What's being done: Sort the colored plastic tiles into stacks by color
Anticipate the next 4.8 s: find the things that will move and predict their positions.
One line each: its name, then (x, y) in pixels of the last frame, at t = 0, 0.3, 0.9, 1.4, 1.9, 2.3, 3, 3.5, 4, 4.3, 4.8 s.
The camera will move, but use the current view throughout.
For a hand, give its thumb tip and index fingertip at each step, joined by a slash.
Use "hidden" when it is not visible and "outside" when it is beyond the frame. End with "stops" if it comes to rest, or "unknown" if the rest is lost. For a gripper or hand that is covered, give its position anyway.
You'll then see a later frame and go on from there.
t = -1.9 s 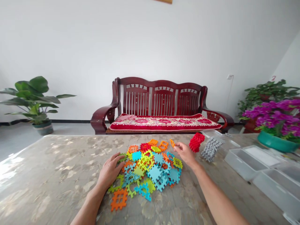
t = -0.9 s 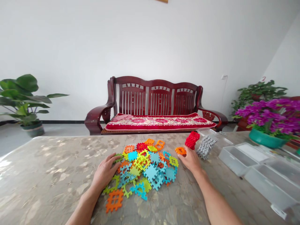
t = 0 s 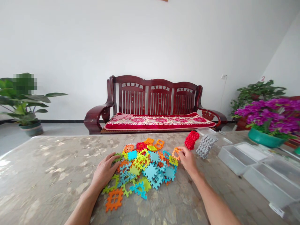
orange open square tile: (176, 153) (175, 156) (180, 148) stops
orange open square tile: (159, 144) (159, 144) (159, 144) (159, 144) (159, 144) (159, 146) (159, 146) (167, 139) (186, 151) (190, 161) (191, 167)
right hand: (180, 151)/(177, 149) (173, 158)/(172, 152) (179, 149)/(184, 144) (178, 151)/(183, 145) (162, 144)/(162, 138) (163, 143)/(162, 138) (160, 149)/(157, 145) (171, 138)/(166, 140) (190, 153)/(185, 153) (195, 161)/(192, 156) (195, 161)/(193, 157)

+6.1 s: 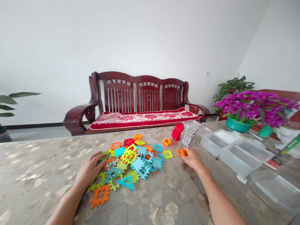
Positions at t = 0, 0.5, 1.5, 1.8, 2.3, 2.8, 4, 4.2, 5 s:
orange open square tile: (181, 153) (178, 146) (179, 150) (177, 150) (178, 148) (167, 140) stops
solid orange square tile: (137, 137) (137, 137) (137, 137) (137, 137) (137, 137) (137, 137) (138, 139) (141, 140) (166, 145)
right hand: (184, 156)/(183, 152) (177, 148)/(177, 141) (176, 151)/(179, 146) (177, 152)/(177, 145) (178, 149)/(181, 141) (169, 141)/(170, 131) (143, 143)/(135, 140) (146, 144)/(142, 140) (166, 143)/(162, 141)

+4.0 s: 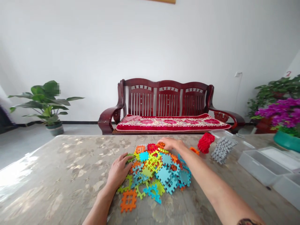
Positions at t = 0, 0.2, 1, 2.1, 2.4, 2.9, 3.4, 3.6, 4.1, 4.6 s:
solid orange square tile: (161, 144) (164, 147) (194, 157) (207, 165) (201, 159) (193, 151) stops
lime green open square tile: (194, 168) (194, 168) (194, 168) (201, 162) (200, 162) (200, 162) (199, 161) (204, 161) (205, 163) (207, 164)
right hand: (166, 150)/(158, 145) (169, 151)/(165, 146) (194, 154)/(188, 151) (207, 167)/(204, 159) unknown

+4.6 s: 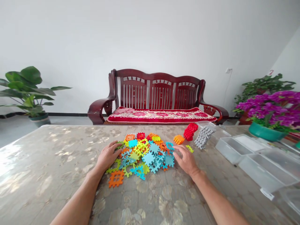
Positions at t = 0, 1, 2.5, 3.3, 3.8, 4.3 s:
solid lime green square tile: (156, 138) (156, 138) (156, 138) (155, 138) (176, 141) (181, 159)
right hand: (174, 153)/(172, 148) (150, 152)/(150, 143) (187, 150)/(190, 145) (158, 141)/(157, 141) (181, 141)/(178, 143) (183, 157)/(183, 153)

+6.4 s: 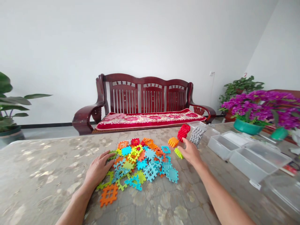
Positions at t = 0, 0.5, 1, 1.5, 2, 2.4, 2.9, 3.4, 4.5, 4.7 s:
solid lime green square tile: (179, 153) (178, 154) (179, 154) (175, 148) stops
light blue square tile: (168, 169) (168, 169) (168, 169) (168, 169) (169, 170) (186, 153) (187, 149) (184, 149) (188, 148) (188, 148)
solid light blue square tile: (172, 174) (172, 174) (172, 174) (172, 174) (172, 174) (172, 174) (172, 174) (172, 174) (173, 165) (178, 151)
right hand: (179, 146)/(181, 139) (170, 145)/(174, 140) (173, 148)/(178, 139) (177, 152)/(177, 144) (170, 181)/(167, 165) (185, 154)/(183, 148) (188, 152)/(188, 147) (182, 150)/(181, 143) (171, 166)/(166, 161) (181, 151)/(178, 148)

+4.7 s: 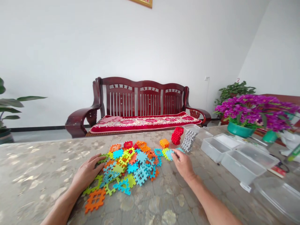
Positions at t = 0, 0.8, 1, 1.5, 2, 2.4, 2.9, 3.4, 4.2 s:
solid light blue square tile: (170, 154) (178, 150) stops
bright blue open tile: (158, 153) (158, 153) (158, 153) (158, 153) (158, 153) (157, 154) (159, 149) (164, 164) (165, 165)
right hand: (174, 154)/(171, 151) (179, 152)/(180, 148) (179, 152)/(181, 148) (181, 152)/(182, 148) (172, 154)/(168, 150) (160, 155)/(155, 152) (162, 154)/(159, 145) (169, 167)/(168, 160) (169, 171)/(168, 163)

